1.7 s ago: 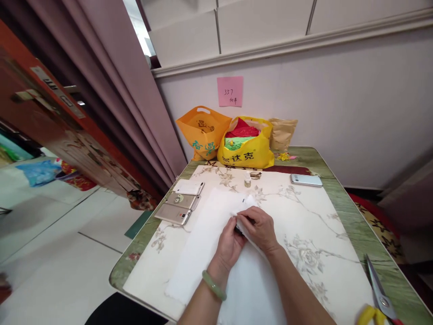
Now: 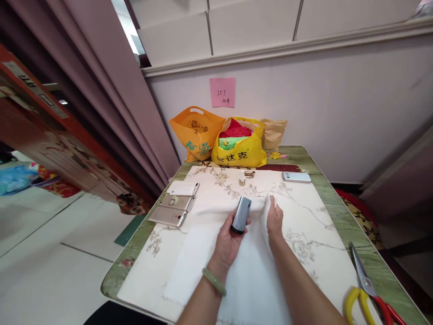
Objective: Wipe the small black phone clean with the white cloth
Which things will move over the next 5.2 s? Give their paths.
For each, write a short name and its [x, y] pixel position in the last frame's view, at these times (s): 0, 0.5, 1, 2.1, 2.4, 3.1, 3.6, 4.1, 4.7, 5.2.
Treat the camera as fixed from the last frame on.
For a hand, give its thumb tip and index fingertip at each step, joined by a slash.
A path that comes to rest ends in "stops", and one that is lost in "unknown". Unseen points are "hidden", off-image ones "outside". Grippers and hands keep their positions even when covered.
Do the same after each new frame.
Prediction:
small black phone: [241, 215] [249, 224] [258, 219] [245, 215] [243, 221] [247, 221] [244, 224] [245, 222] [248, 221] [244, 220]
left hand: [233, 215]/[240, 208] [255, 229]/[246, 215] [252, 225]/[250, 221] [248, 224]/[244, 210] [251, 230]/[251, 216] [253, 231]/[251, 218] [251, 231]/[250, 219] [252, 231]/[251, 219] [252, 230]/[250, 217] [247, 227]/[242, 217]
right hand: [271, 197]/[263, 207] [250, 201]/[249, 202] unknown

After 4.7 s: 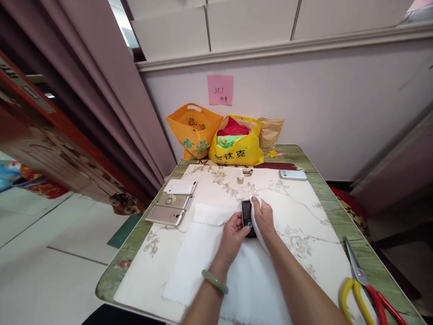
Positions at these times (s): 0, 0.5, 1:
right hand: [253, 197]/[253, 208] [262, 195]/[258, 197] [262, 197]/[251, 202]

